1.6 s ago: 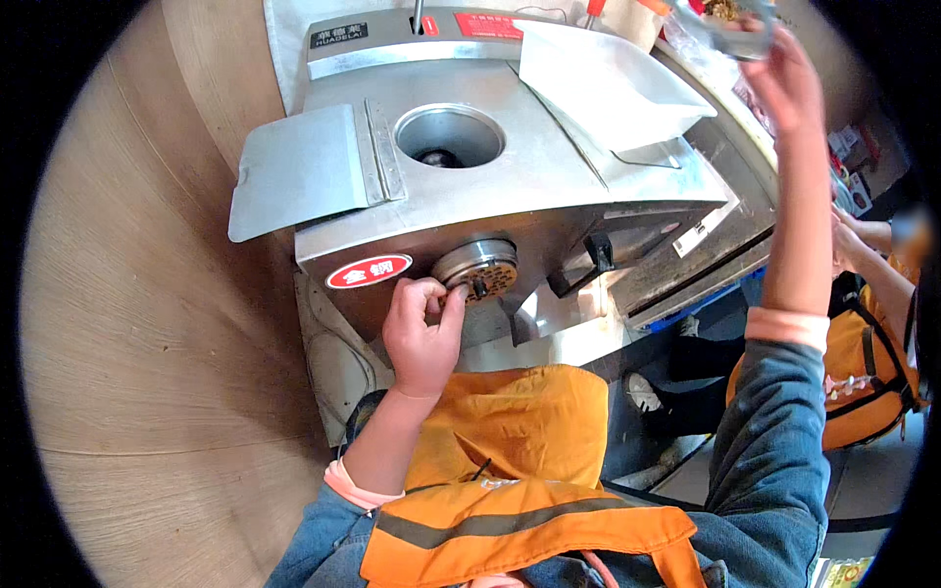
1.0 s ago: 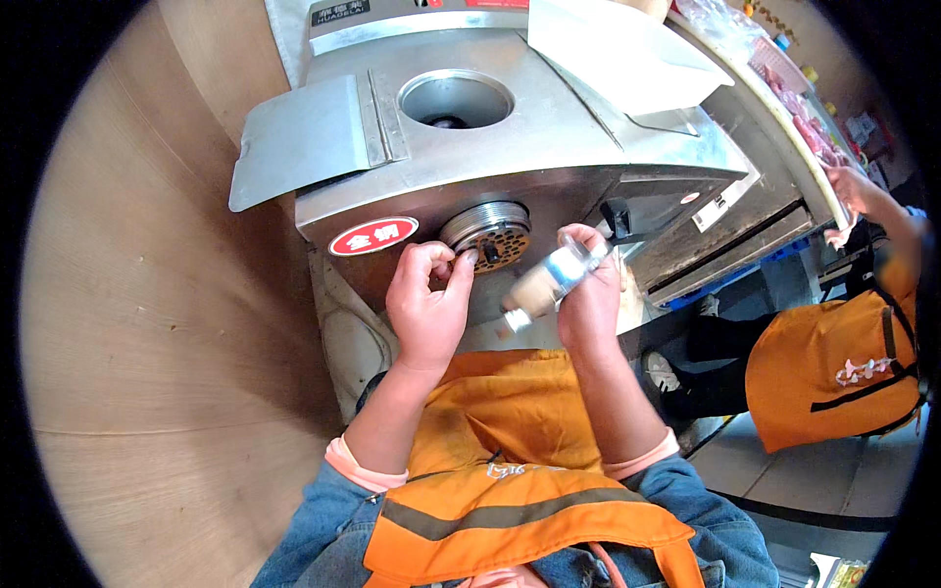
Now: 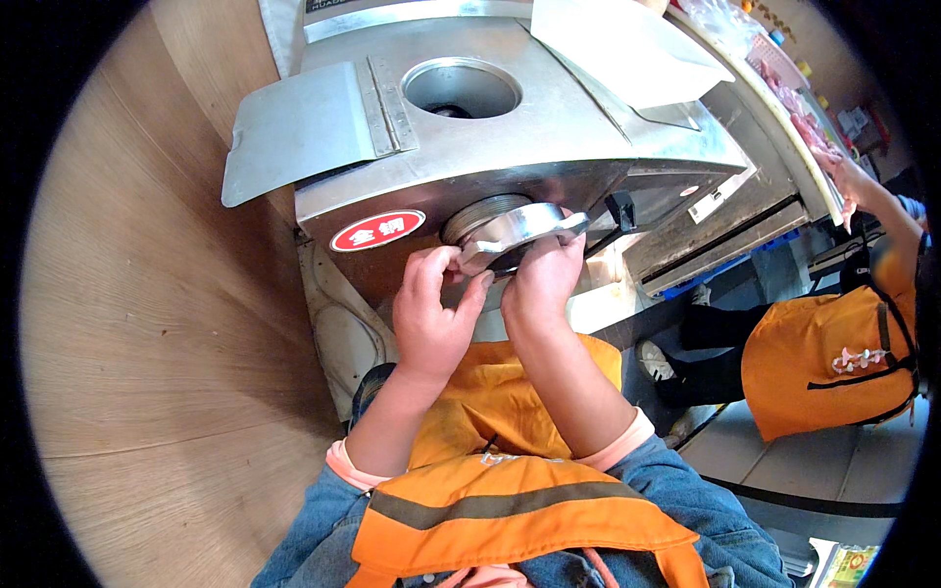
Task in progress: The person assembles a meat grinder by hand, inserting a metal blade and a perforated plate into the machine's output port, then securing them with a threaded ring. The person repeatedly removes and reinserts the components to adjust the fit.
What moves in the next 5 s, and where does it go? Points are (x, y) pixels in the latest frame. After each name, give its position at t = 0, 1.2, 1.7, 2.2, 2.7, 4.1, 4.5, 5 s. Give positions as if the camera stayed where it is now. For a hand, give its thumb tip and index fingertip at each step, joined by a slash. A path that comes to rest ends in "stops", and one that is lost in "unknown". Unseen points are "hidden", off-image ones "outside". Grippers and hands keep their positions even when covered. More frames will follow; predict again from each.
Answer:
threaded steel locking ring with lugs: (518, 238) (601, 96) stops
round perforated grinder plate: hidden (497, 240) (493, 239) (493, 240) (493, 240) (492, 242) (492, 243) (512, 282)
left hand: (487, 279)/(456, 251) (439, 231)/(503, 247) (438, 233)/(502, 252) (435, 239)/(486, 240) (439, 243)/(486, 247) (440, 255)/(493, 263) (442, 258)/(495, 261) (472, 263)/(507, 265)
right hand: (539, 219)/(551, 203) (613, 136)/(601, 74) (596, 193)/(598, 154) (518, 265)/(530, 230) (522, 264)/(542, 222) (493, 266)/(511, 266) (488, 253)/(501, 276) (509, 295)/(509, 318)

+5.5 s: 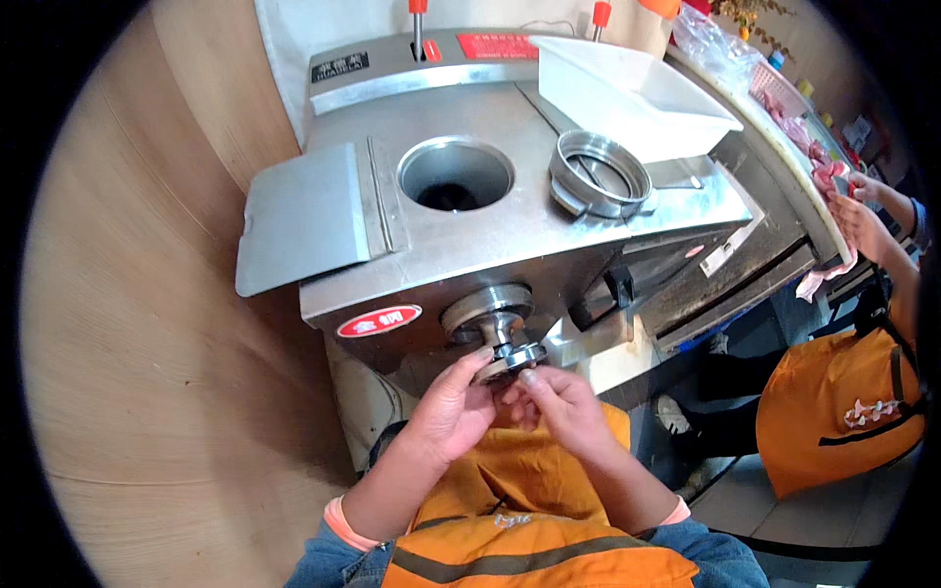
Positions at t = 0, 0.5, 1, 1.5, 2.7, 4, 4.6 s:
round perforated grinder plate: (510, 363) (503, 389) (481, 472) (460, 459) (460, 432) (472, 433) (503, 378)
cross-shaped metal blade: (507, 351) (521, 360) (499, 450) (472, 439) (474, 395) (509, 319) (492, 316)
left hand: (480, 347)/(511, 346) (489, 365)/(524, 362) (479, 443)/(509, 430) (450, 437)/(467, 423) (453, 395)/(487, 388) (461, 388)/(493, 388) (460, 374)/(490, 365)
right hand: (524, 377)/(516, 392) (553, 340)/(532, 346) (496, 360)/(478, 377) (486, 348)/(474, 360) (511, 365)/(495, 362) (506, 317)/(533, 309) (519, 389)/(521, 374)

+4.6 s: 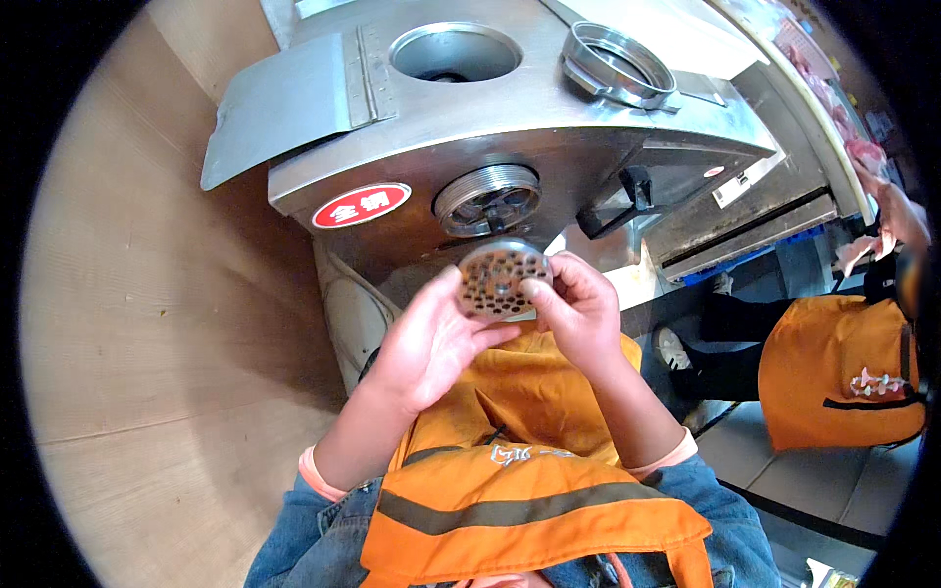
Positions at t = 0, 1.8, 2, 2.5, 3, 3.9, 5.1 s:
threaded steel locking ring with lugs: (619, 66) (619, 66) (619, 66) (619, 66) (613, 61) (518, 229) (501, 210)
round perforated grinder plate: (504, 279) (486, 220) (485, 220) (488, 218) (491, 219) (499, 219) (502, 224)
left hand: (455, 274)/(490, 267) (449, 248)/(438, 242) (448, 247)/(436, 240) (446, 245)/(442, 245) (447, 243)/(440, 243) (450, 238)/(441, 234) (463, 249)/(435, 218)
right hand: (522, 294)/(524, 278) (512, 209)/(530, 202) (513, 208)/(531, 201) (516, 204)/(535, 200) (590, 93)/(611, 66) (601, 202)/(559, 203) (575, 189)/(555, 183)

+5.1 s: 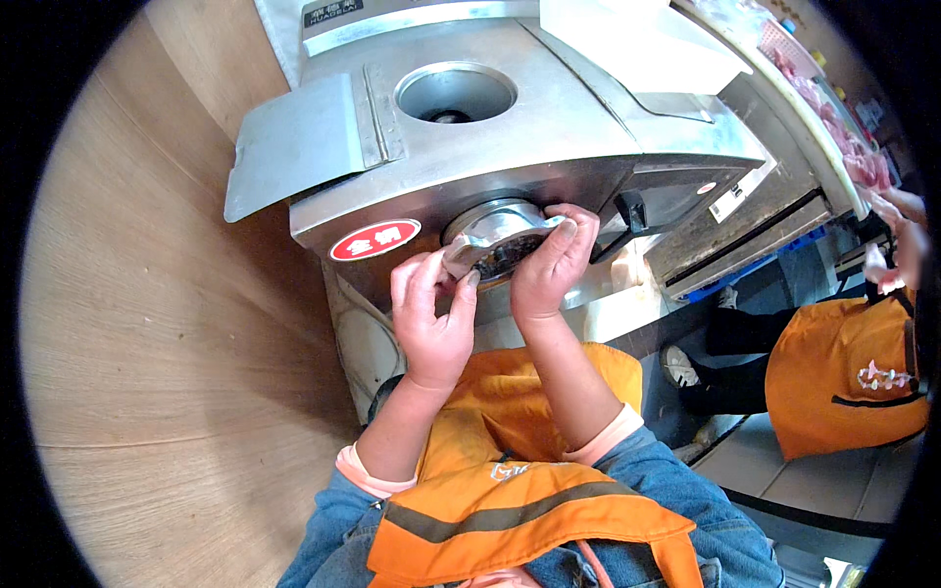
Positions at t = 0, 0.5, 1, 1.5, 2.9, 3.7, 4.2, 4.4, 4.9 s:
left hand: (467, 279)/(440, 251) (461, 277)/(435, 259) (466, 282)/(440, 270) (465, 282)/(441, 273) (459, 271)/(438, 252) (453, 286)/(438, 276) (466, 289)/(460, 281) (473, 289)/(471, 281) (465, 292)/(461, 281)
right hand: (570, 218)/(551, 213) (504, 275)/(509, 263) (521, 262)/(528, 262) (518, 266)/(527, 272) (513, 260)/(509, 270) (524, 249)/(536, 243) (528, 250)/(541, 234) (526, 246)/(547, 228) (527, 248)/(541, 241)

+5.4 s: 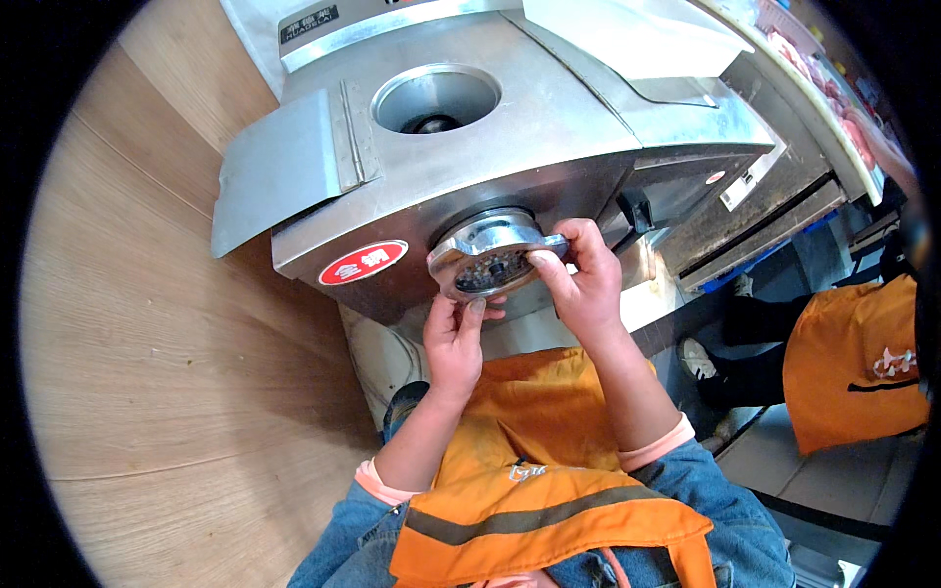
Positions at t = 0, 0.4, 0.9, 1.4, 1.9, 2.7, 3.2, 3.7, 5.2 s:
threaded steel locking ring with lugs: (491, 256) (495, 259) (493, 258) (496, 258) (500, 260) (510, 252) (499, 256) (501, 252) (514, 247)
left hand: (479, 299)/(478, 283) (480, 298)/(479, 285) (470, 301)/(470, 288) (475, 300)/(474, 291) (458, 295)/(443, 289) (566, 286)/(569, 269) (431, 322)/(437, 300) (374, 312)/(376, 298) (464, 296)/(466, 290)
right hand: (530, 254)/(553, 241) (532, 255)/(554, 241) (531, 258)/(551, 244) (535, 260)/(551, 244) (528, 268)/(523, 268) (537, 296)/(532, 285) (503, 344)/(490, 311) (497, 357)/(495, 321) (549, 246)/(556, 246)

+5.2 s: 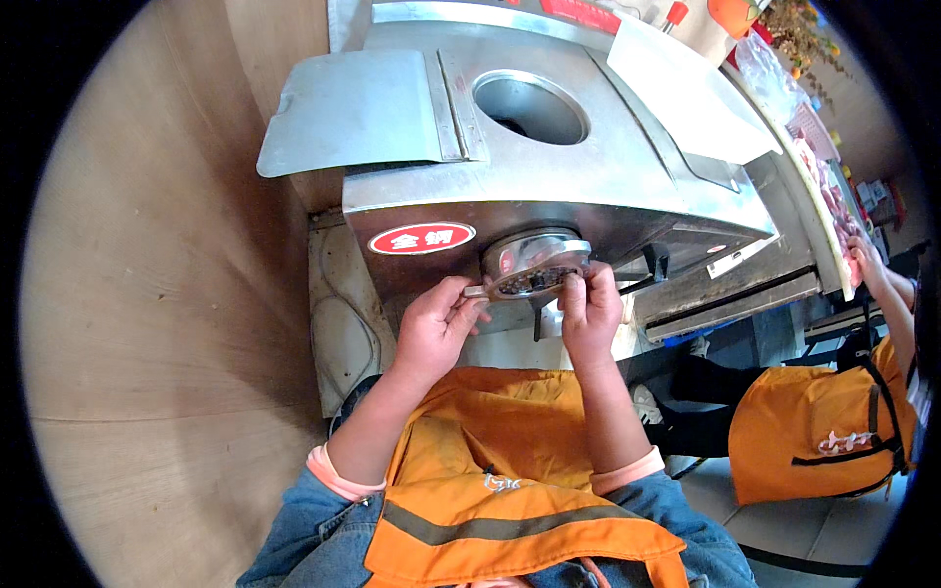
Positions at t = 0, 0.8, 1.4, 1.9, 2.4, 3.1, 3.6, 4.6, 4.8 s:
left hand: (478, 301)/(479, 295) (488, 308)/(472, 299) (500, 324)/(502, 319) (493, 295)/(474, 292) (500, 303)/(486, 296) (484, 313)/(459, 268) (475, 304)/(468, 295) (541, 307)/(553, 297) (524, 321)/(520, 295)
right hand: (565, 273)/(570, 275) (576, 283)/(552, 286) (621, 251)/(594, 261) (586, 281)/(551, 286) (585, 262)/(586, 262) (539, 299)/(538, 287) (540, 296)/(543, 272) (548, 274)/(550, 241) (577, 274)/(584, 251)

